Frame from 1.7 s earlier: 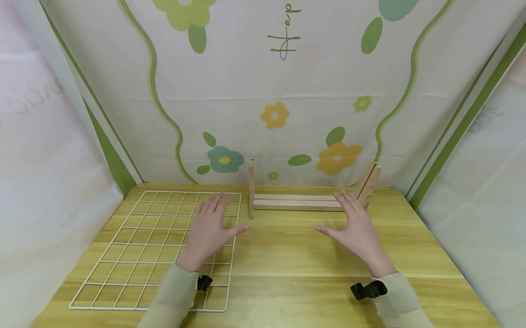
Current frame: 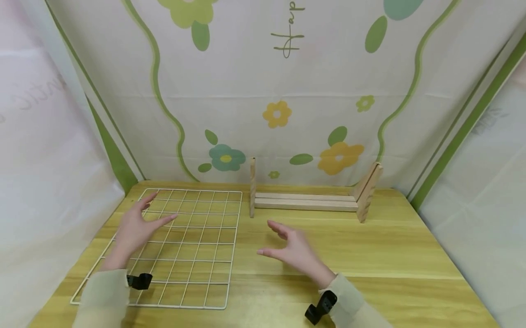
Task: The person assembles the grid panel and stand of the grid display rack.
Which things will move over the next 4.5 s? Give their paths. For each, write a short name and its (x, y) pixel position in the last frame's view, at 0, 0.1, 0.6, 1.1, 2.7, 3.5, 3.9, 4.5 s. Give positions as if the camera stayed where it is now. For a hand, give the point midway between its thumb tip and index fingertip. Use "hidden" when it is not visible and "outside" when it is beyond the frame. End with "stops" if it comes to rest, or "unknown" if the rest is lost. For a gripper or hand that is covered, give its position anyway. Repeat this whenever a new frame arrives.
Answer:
white wire grid panel: (176, 239) (176, 239) (176, 239) (176, 239) (174, 240) (173, 229) (173, 225) (173, 217)
left hand: (161, 205) (155, 206) (132, 214) (125, 222) (116, 222) (106, 214) (105, 213) (104, 204)
right hand: (263, 238) (258, 240) (243, 242) (235, 241) (239, 239) (237, 232) (235, 226) (239, 219)

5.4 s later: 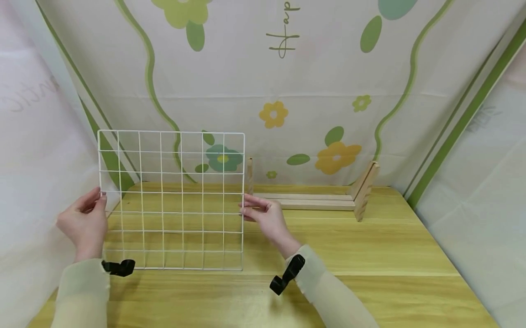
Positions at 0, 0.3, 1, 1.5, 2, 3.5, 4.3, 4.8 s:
white wire grid panel: (173, 202) (173, 199) (177, 190) stops
left hand: (96, 192) (96, 188) (93, 182) (92, 180) (94, 178) (162, 175) stops
right hand: (240, 204) (242, 200) (247, 191) stops

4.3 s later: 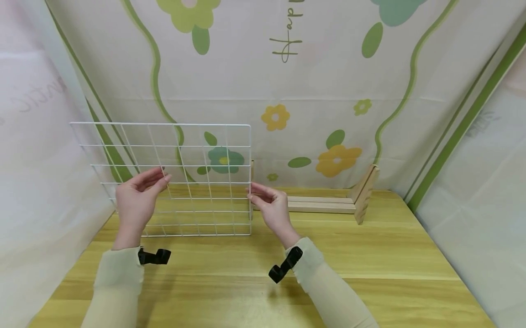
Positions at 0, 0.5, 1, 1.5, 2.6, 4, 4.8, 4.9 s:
right hand: (247, 191) (247, 191) (247, 191) (248, 191) (249, 192) (336, 198) (372, 207) (377, 203)

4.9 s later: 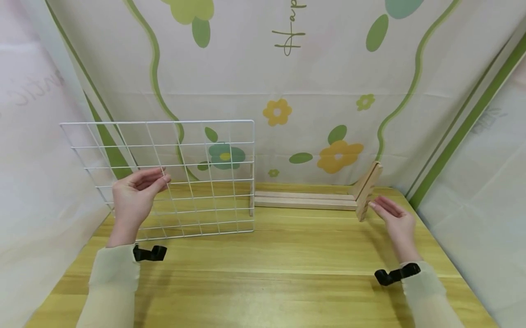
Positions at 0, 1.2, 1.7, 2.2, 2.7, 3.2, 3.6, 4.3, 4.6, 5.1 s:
white wire grid panel: (177, 187) (177, 187) (177, 187) (178, 188) (177, 188) (177, 187) (178, 187) (178, 190) (177, 194) (176, 202)
left hand: (163, 175) (163, 175) (163, 175) (163, 175) (164, 176) (163, 175) (163, 175) (162, 177) (162, 181) (160, 191)
right hand: (379, 201) (381, 168) (379, 167) (379, 169) (384, 176) (384, 180) (384, 181) (376, 181) stops

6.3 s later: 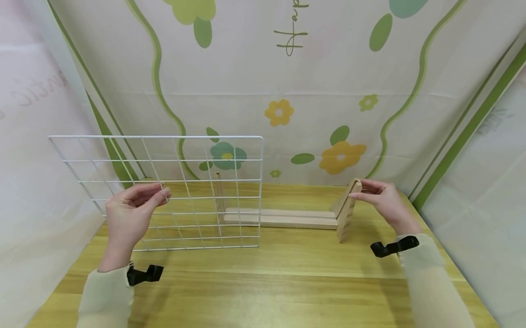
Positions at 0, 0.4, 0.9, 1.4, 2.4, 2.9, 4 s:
white wire grid panel: (178, 201) (177, 201) (180, 202) (181, 201) (200, 197) (209, 196) (238, 179)
wooden slotted stand: (280, 219) (267, 222) (259, 226) stops
left hand: (161, 191) (161, 191) (162, 190) (163, 189) (185, 181) (195, 175) (227, 151)
right hand: (357, 187) (340, 191) (332, 194) stops

